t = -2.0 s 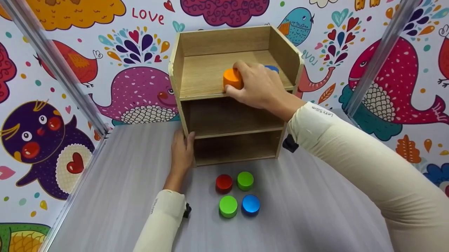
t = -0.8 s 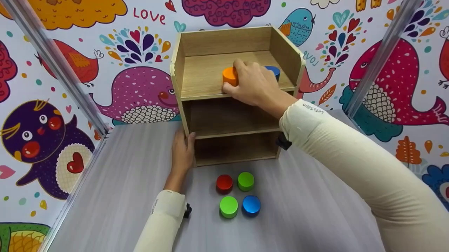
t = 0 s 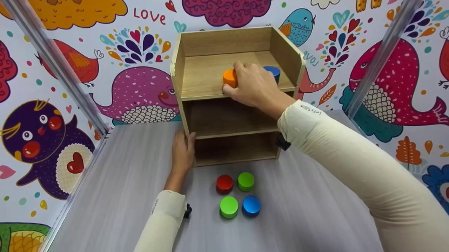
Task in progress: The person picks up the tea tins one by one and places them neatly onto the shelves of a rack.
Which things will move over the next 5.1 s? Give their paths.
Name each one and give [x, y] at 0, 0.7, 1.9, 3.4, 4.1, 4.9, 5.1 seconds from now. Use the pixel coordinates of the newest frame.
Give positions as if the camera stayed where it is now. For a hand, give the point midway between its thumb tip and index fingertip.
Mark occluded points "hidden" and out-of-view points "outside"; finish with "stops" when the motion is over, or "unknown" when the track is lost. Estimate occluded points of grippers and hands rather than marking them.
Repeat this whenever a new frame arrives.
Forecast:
right hand: [230, 82] [232, 81] [252, 112] [251, 191] [247, 206] stops

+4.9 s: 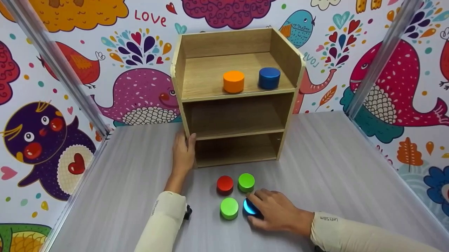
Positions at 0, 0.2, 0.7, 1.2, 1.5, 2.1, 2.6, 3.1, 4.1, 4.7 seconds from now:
blue tea tin: [252, 207] [252, 206] [252, 203] [251, 196] [249, 191] [240, 178] [229, 162] [218, 143] [205, 109] [197, 94]
right hand: [247, 210] [247, 209] [247, 207] [247, 199] [245, 194] [235, 183] [223, 165] [212, 145] [199, 110] [191, 94]

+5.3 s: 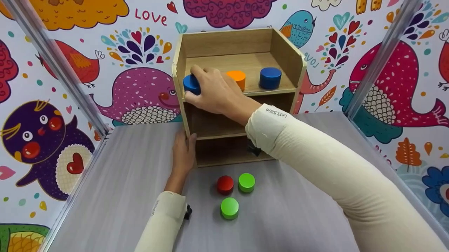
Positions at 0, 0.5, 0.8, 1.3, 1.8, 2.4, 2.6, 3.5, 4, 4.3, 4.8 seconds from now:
right hand: [189, 86] [188, 87] [189, 87] [189, 87] [195, 91] [230, 126] [239, 135] [247, 179] [247, 187] stops

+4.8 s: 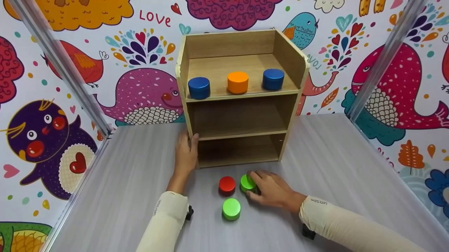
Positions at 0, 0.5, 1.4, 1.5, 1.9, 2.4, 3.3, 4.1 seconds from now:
green tea tin: [248, 183] [249, 183] [256, 172] [256, 171] [261, 161] [267, 149] [271, 131] [270, 126]
right hand: [248, 188] [248, 188] [254, 177] [255, 174] [260, 165] [266, 153] [270, 134] [270, 130]

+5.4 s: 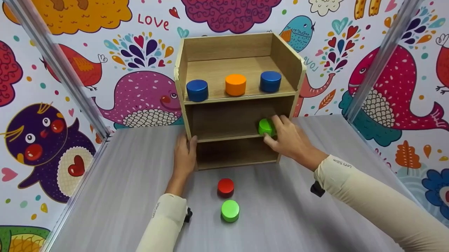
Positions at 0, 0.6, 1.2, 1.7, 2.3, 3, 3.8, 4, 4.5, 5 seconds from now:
right hand: [267, 132] [273, 138] [266, 159] [257, 175] [246, 194] [234, 206] [228, 211] stops

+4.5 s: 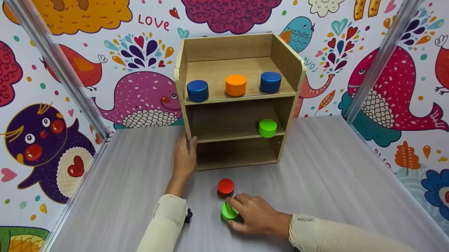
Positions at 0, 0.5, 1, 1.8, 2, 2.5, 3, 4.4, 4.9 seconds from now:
green tea tin: [230, 211] [231, 209] [233, 197] [238, 162] [238, 155] [238, 145] [239, 138] [237, 130] [237, 131]
right hand: [227, 214] [228, 212] [233, 201] [236, 164] [236, 157] [237, 146] [238, 139] [236, 132] [237, 133]

